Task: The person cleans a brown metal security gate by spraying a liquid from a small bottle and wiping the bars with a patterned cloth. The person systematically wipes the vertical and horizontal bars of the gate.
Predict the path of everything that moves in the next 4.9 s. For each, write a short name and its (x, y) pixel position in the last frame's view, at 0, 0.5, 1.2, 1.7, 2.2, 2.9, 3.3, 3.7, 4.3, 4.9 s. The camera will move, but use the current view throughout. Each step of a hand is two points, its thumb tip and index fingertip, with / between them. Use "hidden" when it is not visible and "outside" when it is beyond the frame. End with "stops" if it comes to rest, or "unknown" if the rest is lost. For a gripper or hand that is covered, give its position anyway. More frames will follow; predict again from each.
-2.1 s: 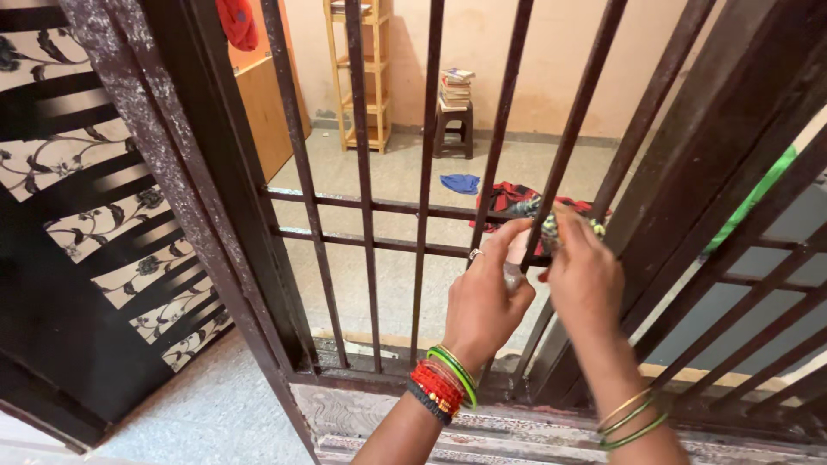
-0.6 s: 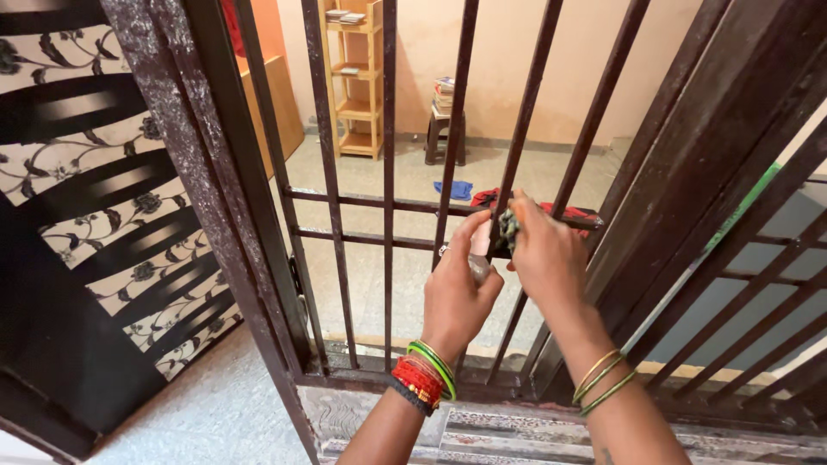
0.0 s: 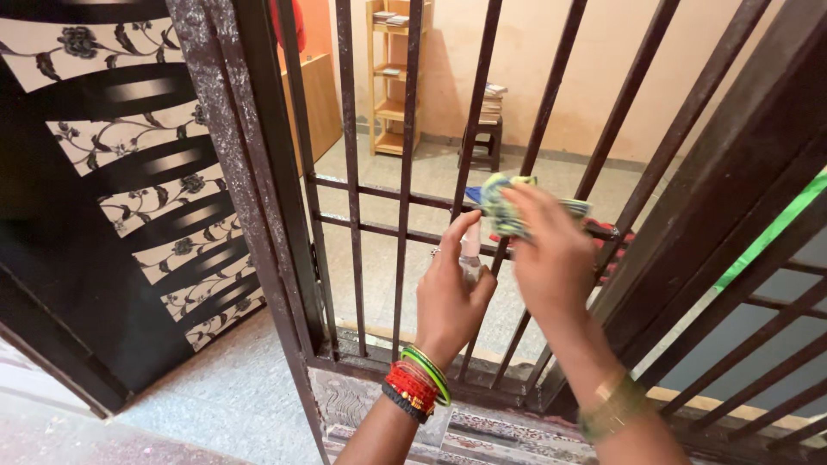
small clear spray bottle: (470, 258) (443, 262) (409, 259) (387, 248) (382, 246) (363, 240) (345, 244) (327, 246) (325, 254) (353, 261)
yellow and navy patterned cloth: (514, 207) (540, 248) (508, 238) (488, 199) (499, 208) (450, 194) (447, 203) (389, 231) (399, 236) (447, 265)
left hand: (487, 275)/(469, 212) (456, 278)/(444, 218) (426, 270)/(411, 210) (402, 265)/(391, 204) (395, 261)/(385, 202) (379, 250)/(365, 195) (360, 259)/(343, 202) (342, 258)/(324, 203) (346, 262)/(323, 208) (368, 272)/(355, 218)
right hand: (531, 236)/(512, 191) (501, 213)/(498, 201) (493, 255)/(474, 222) (460, 196)/(455, 188) (458, 213)/(449, 200) (410, 205)/(408, 201) (414, 216)/(412, 203) (355, 223)/(335, 198) (378, 246)/(358, 225) (461, 279)/(446, 255)

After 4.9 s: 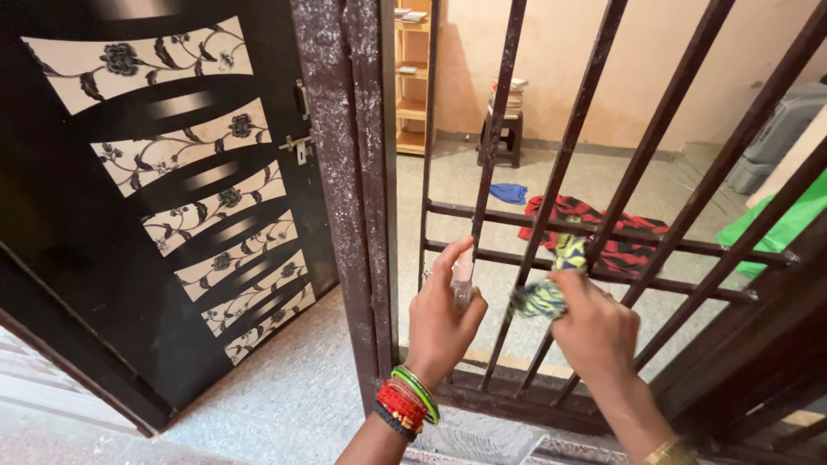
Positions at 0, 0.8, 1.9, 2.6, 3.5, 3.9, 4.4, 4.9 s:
small clear spray bottle: (461, 283) (560, 288) (514, 290) (487, 291) (459, 292) (467, 296) (505, 299) (523, 300)
yellow and navy patterned cloth: (553, 282) (594, 240) (567, 237) (527, 229) (494, 226) (510, 256) (544, 265) (554, 297)
left hand: (476, 293)/(463, 237) (573, 302)/(571, 240) (532, 304)/(515, 245) (502, 302)/(491, 247) (471, 311)/(463, 254) (482, 303)/(472, 254) (517, 311)/(514, 255) (535, 313)/(533, 258)
right hand: (568, 296)/(553, 272) (617, 234)/(625, 221) (591, 238)/(582, 221) (531, 266)/(526, 237) (502, 245)/(499, 229) (507, 267)/(508, 262) (542, 289)/(537, 279) (562, 306)/(556, 296)

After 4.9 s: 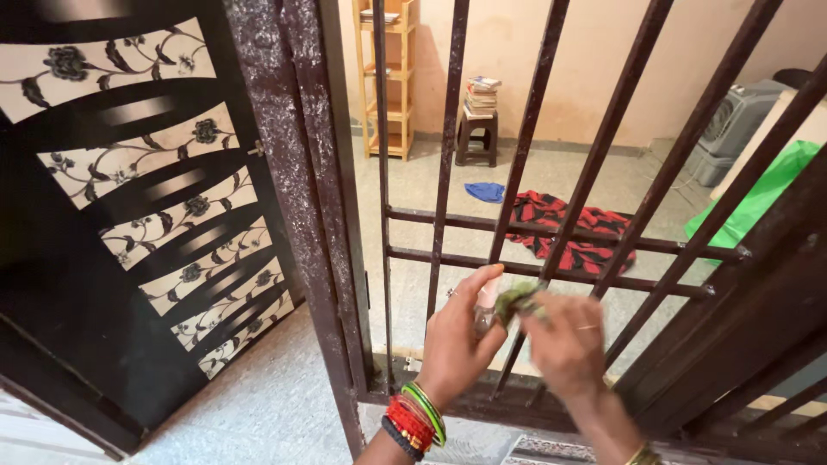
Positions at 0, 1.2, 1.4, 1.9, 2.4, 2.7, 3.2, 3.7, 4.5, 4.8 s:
small clear spray bottle: (485, 309) (550, 312) (553, 319) (569, 313) (598, 315) (611, 316) (640, 311) (630, 314) (654, 315) (668, 325)
yellow and navy patterned cloth: (517, 302) (602, 244) (576, 273) (614, 258) (614, 256) (667, 247) (671, 259) (674, 295) (732, 260) (740, 251)
left hand: (498, 321)/(494, 264) (563, 327)/(560, 267) (563, 336)/(564, 276) (581, 322)/(572, 268) (613, 329)/(602, 272) (623, 329)/(617, 271) (652, 328)/(647, 270) (642, 324)/(635, 271) (664, 330)/(658, 271) (682, 333)/(670, 281)
right hand: (525, 312)/(519, 301) (616, 259)/(602, 241) (573, 307)/(565, 290) (611, 296)/(608, 279) (625, 292)/(607, 263) (684, 267)/(684, 244) (698, 281)/(695, 265) (680, 322)/(680, 311) (714, 285)/(699, 266) (699, 268)/(685, 245)

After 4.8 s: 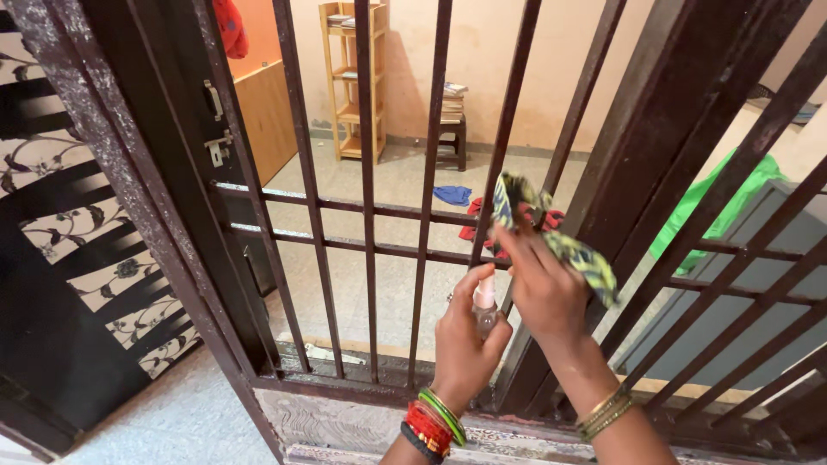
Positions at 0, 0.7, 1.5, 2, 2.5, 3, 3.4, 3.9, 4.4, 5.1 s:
small clear spray bottle: (485, 309) (485, 320) (492, 339) (550, 340) (596, 327) (580, 321) (601, 324) (612, 321) (594, 322) (572, 341)
yellow and navy patterned cloth: (553, 240) (537, 305) (577, 321) (613, 339) (645, 290) (645, 240) (650, 300) (662, 290) (649, 261) (598, 322)
left hand: (500, 317)/(484, 267) (498, 333)/(487, 278) (506, 352)/(500, 297) (561, 351)/(559, 294) (609, 332)/(601, 280) (597, 329)/(581, 281) (616, 332)/(600, 279) (630, 328)/(607, 272) (613, 332)/(588, 279) (590, 347)/(566, 296)
right hand: (523, 257)/(508, 235) (507, 326)/(513, 306) (549, 321)/(524, 303) (576, 348)/(572, 333) (611, 318)/(609, 310) (619, 258)/(617, 245) (644, 332)/(654, 279) (642, 329)/(625, 288) (632, 302)/(624, 279) (590, 356)/(577, 344)

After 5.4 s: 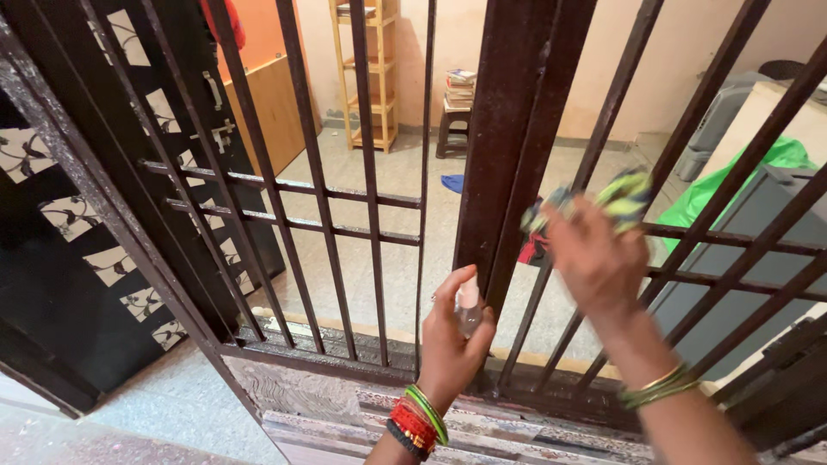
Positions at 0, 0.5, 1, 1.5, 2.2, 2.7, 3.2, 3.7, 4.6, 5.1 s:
small clear spray bottle: (469, 310) (489, 306) (548, 297) (567, 290) (551, 289) (568, 296) (590, 285) (582, 283) (595, 295) (612, 295)
yellow and navy patterned cloth: (594, 209) (596, 227) (620, 207) (580, 226) (576, 249) (599, 255) (635, 215) (636, 256) (635, 269) (652, 238)
left hand: (487, 313)/(468, 269) (507, 308)/(487, 263) (566, 301)/(550, 255) (579, 300)/(577, 248) (563, 297)/(559, 245) (578, 316)/(582, 260) (606, 296)/(596, 242) (596, 297)/(585, 241) (611, 303)/(598, 252) (627, 309)/(619, 252)
right hand: (551, 223)/(553, 212) (563, 250)/(557, 241) (599, 210)/(593, 204) (604, 230)/(592, 207) (578, 261)/(574, 239) (603, 283)/(593, 254) (649, 214)/(645, 206) (621, 269)/(632, 259) (633, 269)/(630, 246) (668, 230)/(661, 202)

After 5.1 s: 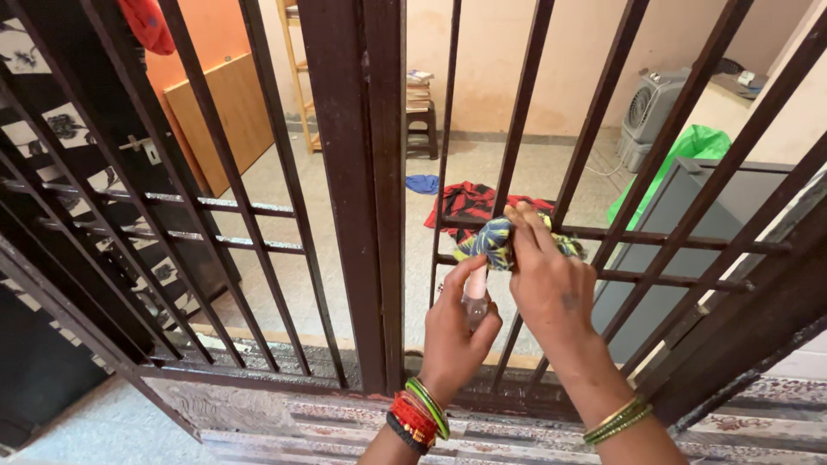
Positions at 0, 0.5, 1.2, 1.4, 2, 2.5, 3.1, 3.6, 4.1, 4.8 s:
small clear spray bottle: (474, 298) (473, 301) (474, 310) (481, 313) (524, 305) (542, 305) (536, 311) (566, 309) (589, 309) (590, 322)
yellow and navy patterned cloth: (504, 243) (530, 257) (552, 285) (582, 243) (558, 245) (580, 279) (562, 269) (635, 263) (657, 258) (632, 311)
left hand: (489, 310)/(478, 257) (488, 307)/(472, 257) (489, 316)/(476, 264) (496, 322)/(486, 266) (538, 320)/(528, 264) (554, 320)/(545, 262) (549, 325)/(541, 267) (575, 327)/(576, 265) (603, 322)/(596, 262) (604, 332)/(596, 275)
right hand: (518, 235)/(509, 209) (518, 271)/(507, 256) (527, 288)/(513, 282) (566, 248)/(551, 234) (583, 239)/(573, 222) (562, 291)/(555, 272) (565, 271)/(553, 253) (617, 285)/(600, 266) (657, 279)/(635, 248) (619, 317)/(615, 271)

